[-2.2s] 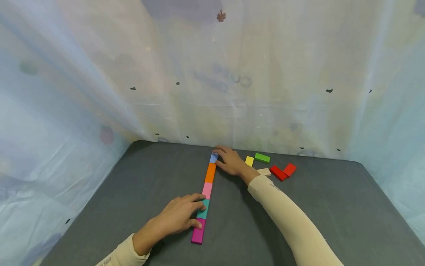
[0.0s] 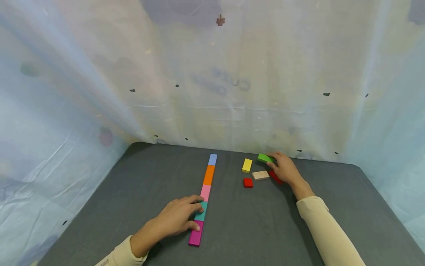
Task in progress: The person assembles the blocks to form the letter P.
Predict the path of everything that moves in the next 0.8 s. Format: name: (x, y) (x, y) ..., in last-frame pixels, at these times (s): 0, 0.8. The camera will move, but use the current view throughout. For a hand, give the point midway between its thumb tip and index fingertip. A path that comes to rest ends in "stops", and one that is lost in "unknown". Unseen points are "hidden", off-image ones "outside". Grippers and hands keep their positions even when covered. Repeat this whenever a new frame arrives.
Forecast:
green block: (265, 159) (252, 160)
right hand: (265, 160) (252, 162)

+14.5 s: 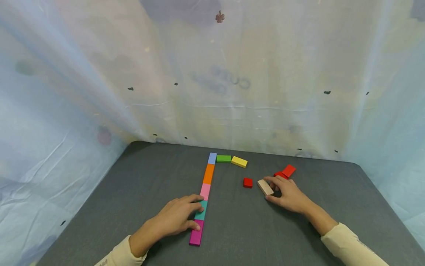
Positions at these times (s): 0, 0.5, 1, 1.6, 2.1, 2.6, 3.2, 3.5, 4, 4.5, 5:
plain wooden block: (265, 188) (265, 188) (265, 187) (266, 187) (264, 183) (260, 179) (256, 172) stops
right hand: (262, 189) (263, 189) (262, 188) (262, 188) (260, 184) (256, 180) (252, 173) stops

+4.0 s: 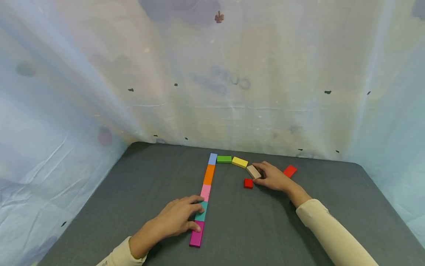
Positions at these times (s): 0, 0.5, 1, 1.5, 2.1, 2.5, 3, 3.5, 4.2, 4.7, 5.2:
small red square block: (248, 183) (248, 183) (248, 183) (248, 183) (248, 183) (248, 183) (247, 183) (244, 180) (233, 178) (225, 179) (219, 182)
right hand: (250, 173) (250, 173) (249, 173) (250, 173) (246, 182) (245, 184) (245, 183) (241, 181) (230, 180) (222, 180) (216, 183)

